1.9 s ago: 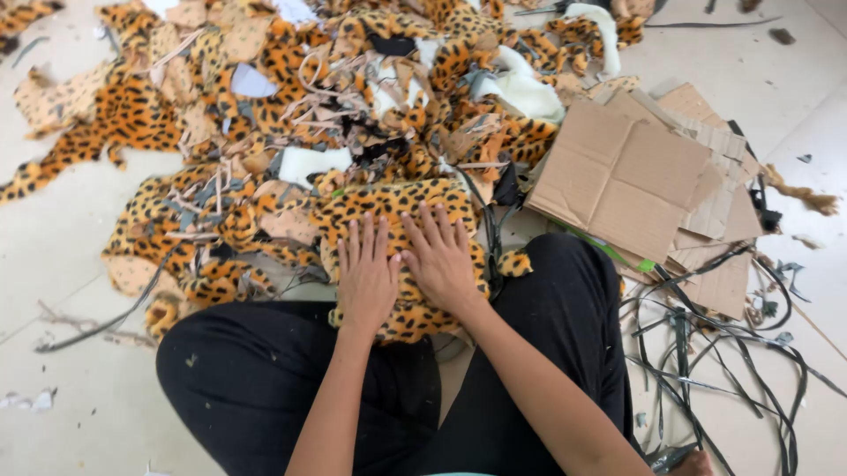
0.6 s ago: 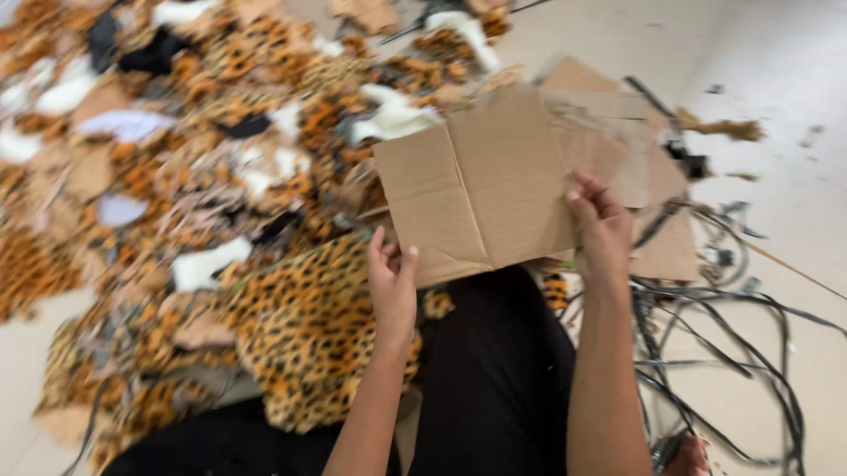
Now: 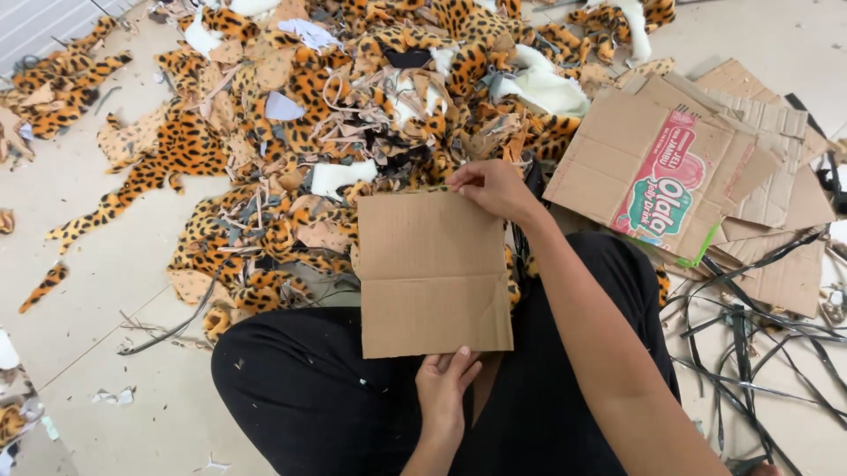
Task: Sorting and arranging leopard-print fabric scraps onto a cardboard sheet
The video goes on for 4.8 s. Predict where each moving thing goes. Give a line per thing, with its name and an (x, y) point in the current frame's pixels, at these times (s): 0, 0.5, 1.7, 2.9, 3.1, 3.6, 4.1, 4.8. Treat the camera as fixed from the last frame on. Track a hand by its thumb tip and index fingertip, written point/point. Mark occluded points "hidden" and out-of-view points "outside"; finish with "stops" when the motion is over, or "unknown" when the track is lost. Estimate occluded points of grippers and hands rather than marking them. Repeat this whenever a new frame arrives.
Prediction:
wide arched leopard-print scrap: hidden hidden hidden hidden hidden hidden (452, 61) (476, 89)
left hand: (463, 348)/(460, 343) (411, 333)/(408, 318) (423, 245)/(415, 216) (388, 153)/(366, 120) (397, 144)/(360, 97) (385, 163)/(342, 121) (387, 170)/(345, 130) (419, 160)/(380, 115)
right hand: (461, 186)/(449, 185) (500, 231)/(505, 215) (430, 243)/(429, 211) (432, 74)/(477, 36) (429, 68)/(486, 30) (417, 126)/(425, 97) (424, 58)/(441, 60) (472, 120)/(473, 106)

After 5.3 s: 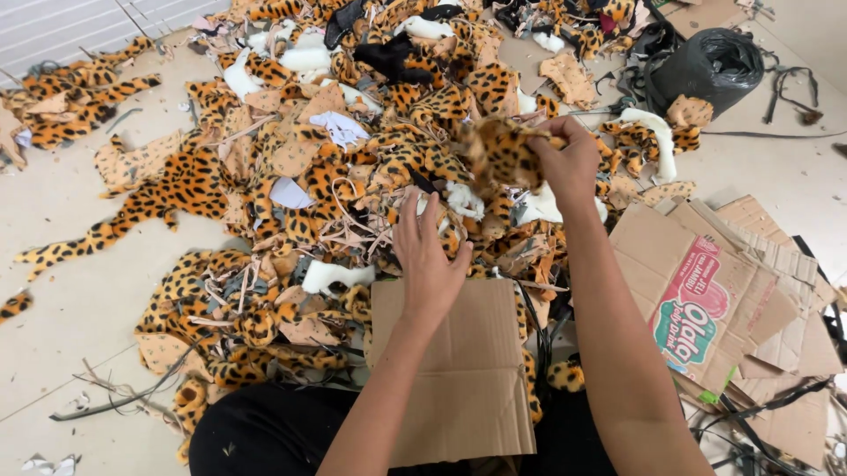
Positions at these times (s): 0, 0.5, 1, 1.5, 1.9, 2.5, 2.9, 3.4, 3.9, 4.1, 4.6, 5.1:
wide arched leopard-print scrap: (503, 152) (481, 268) (432, 356) (429, 348) (434, 349) (438, 313) (430, 312) stops
zigzag leopard-print scrap: hidden (523, 266) (478, 351) (490, 399) (481, 424) (481, 424) (481, 424) (481, 424) (481, 424) (481, 424) (481, 424) (468, 426)
left hand: (467, 243)/(436, 193) (448, 258)/(432, 220) (419, 354)/(406, 344) (390, 348)/(389, 347) (395, 341)/(396, 328) (399, 293)/(390, 292) (388, 291)/(379, 289) (380, 293)/(371, 284) (434, 331)/(417, 296) (435, 331)/(417, 295) (470, 360)/(446, 339) (475, 399)/(473, 389)
right hand: (529, 139)/(535, 130) (528, 232)/(517, 218) (482, 343)/(483, 305) (507, 354)/(482, 359) (462, 323)/(468, 317) (482, 291)/(478, 288) (471, 299)/(466, 285) (469, 302)/(468, 286) (446, 322)/(442, 292) (445, 322)/(441, 292) (470, 319)/(458, 293) (475, 387)/(460, 370)

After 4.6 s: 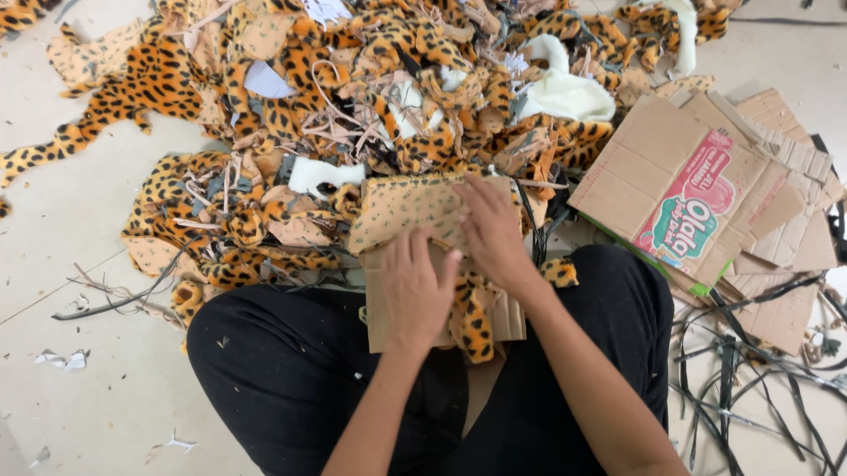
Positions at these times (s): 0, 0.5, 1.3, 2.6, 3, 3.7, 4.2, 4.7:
zigzag leopard-print scrap: (471, 317) (459, 311) (452, 298) (445, 274) (454, 279) (418, 278) (407, 285) (412, 286)
left hand: (461, 251)/(437, 234) (466, 287)/(464, 279) (442, 318)/(449, 270) (414, 284)/(383, 244) (424, 291)/(424, 257) (376, 269)/(367, 243) (363, 267)/(349, 245) (371, 268)/(353, 246)
right hand: (462, 213)/(450, 187) (466, 272)/(450, 258) (448, 260)/(452, 249) (475, 265)/(480, 246) (484, 262)/(483, 243) (454, 281)/(458, 258) (442, 293)/(446, 274) (454, 292)/(458, 273)

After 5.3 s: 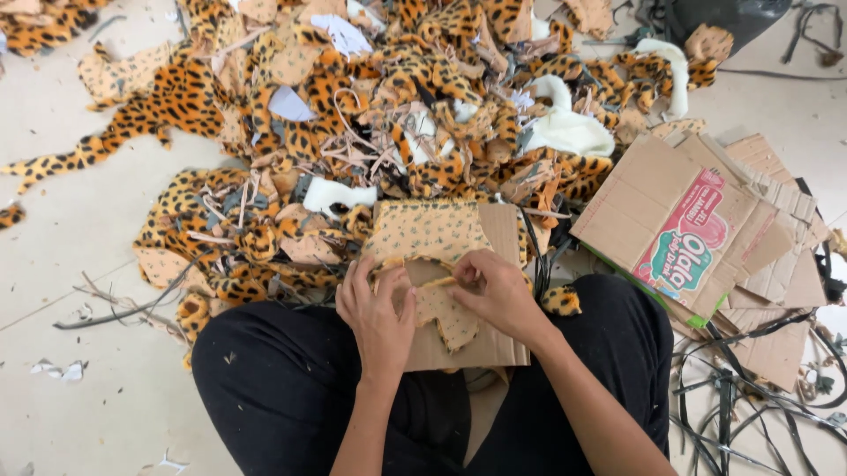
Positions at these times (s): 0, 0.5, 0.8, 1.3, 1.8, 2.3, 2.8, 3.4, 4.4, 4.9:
leopard-print scrap with thin tails: hidden (463, 157) (458, 158) (472, 163) (507, 216) (515, 269) (490, 277) (463, 282) (438, 307) (402, 302)
left hand: (413, 291)/(403, 276) (433, 241)/(430, 228) (454, 235)/(440, 208) (453, 184)/(457, 181) (462, 241)/(434, 179) (467, 271)/(472, 242) (438, 264)/(437, 267) (421, 254)/(414, 244) (484, 316)/(473, 282) (393, 286)/(361, 278)
right hand: (448, 292)/(458, 278) (457, 177)/(458, 167) (472, 173)/(474, 168) (481, 189)/(473, 164) (481, 220)/(468, 208) (498, 240)/(518, 258) (507, 242)/(511, 229) (488, 294)/(491, 287) (500, 327)/(495, 328) (492, 310)/(503, 305)

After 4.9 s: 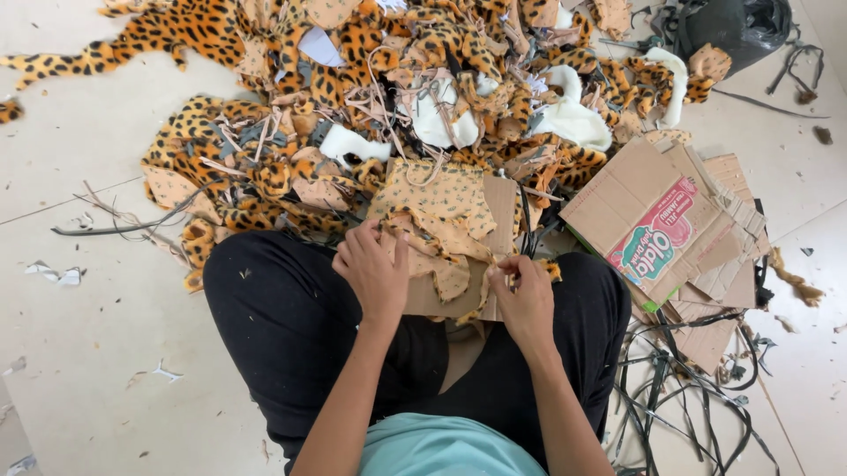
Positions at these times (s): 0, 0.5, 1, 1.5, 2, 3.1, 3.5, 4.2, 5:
leopard-print scrap with thin tails: (447, 238) (456, 234) (475, 235) (463, 239) (453, 241) (481, 215) stops
narrow leopard-print strip: hidden hidden hidden hidden hidden (504, 79) (553, 117) (513, 222) (512, 205)
left hand: (404, 238)/(376, 226) (415, 236)/(417, 233) (424, 257)/(423, 249) (428, 271)/(431, 259) (435, 292)/(430, 278) (481, 159)/(479, 149) (578, 159)/(542, 117) (512, 250)/(512, 254) (505, 227)/(509, 206)
right hand: (490, 272)/(500, 269) (439, 246)/(444, 212) (444, 235)/(432, 212) (429, 227)/(424, 218) (423, 222)/(423, 214) (500, 103)/(509, 97) (543, 113)/(556, 118) (510, 194)/(511, 183) (509, 209)/(517, 200)

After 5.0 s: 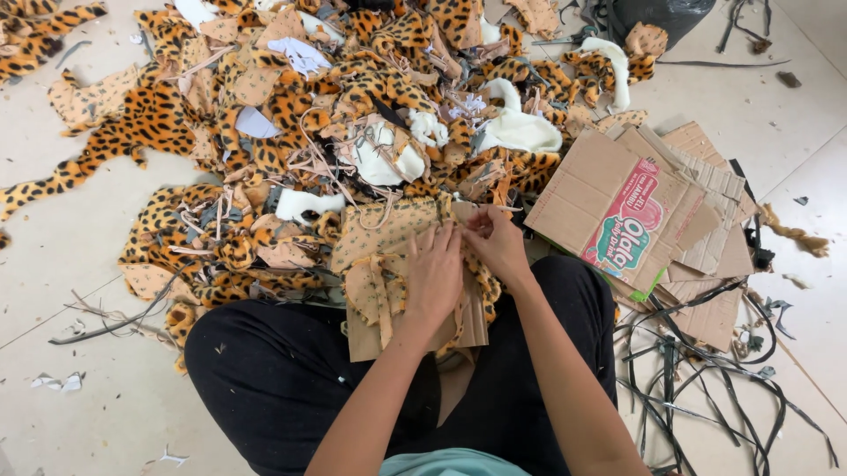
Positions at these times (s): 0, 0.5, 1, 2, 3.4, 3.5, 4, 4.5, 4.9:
narrow leopard-print strip: (461, 231) (482, 248) (479, 242) (453, 225) stops
rounded leopard-print scrap: hidden hidden hidden hidden (484, 196) (482, 217) (457, 288) (455, 304) (454, 302)
left hand: (459, 253)/(459, 232) (480, 254)/(473, 247) (485, 280)/(471, 258) (468, 273)/(465, 246) (477, 219)/(445, 188) (490, 236)/(459, 203) (437, 302)/(429, 289) (443, 326)/(425, 308) (439, 327)/(430, 313)
right hand: (464, 233)/(470, 222) (486, 257)/(485, 238) (481, 215)/(482, 193) (478, 229)/(476, 221) (499, 186)/(513, 177) (491, 203)/(501, 182) (467, 263)/(468, 264) (459, 273)/(466, 267) (459, 268)/(467, 263)

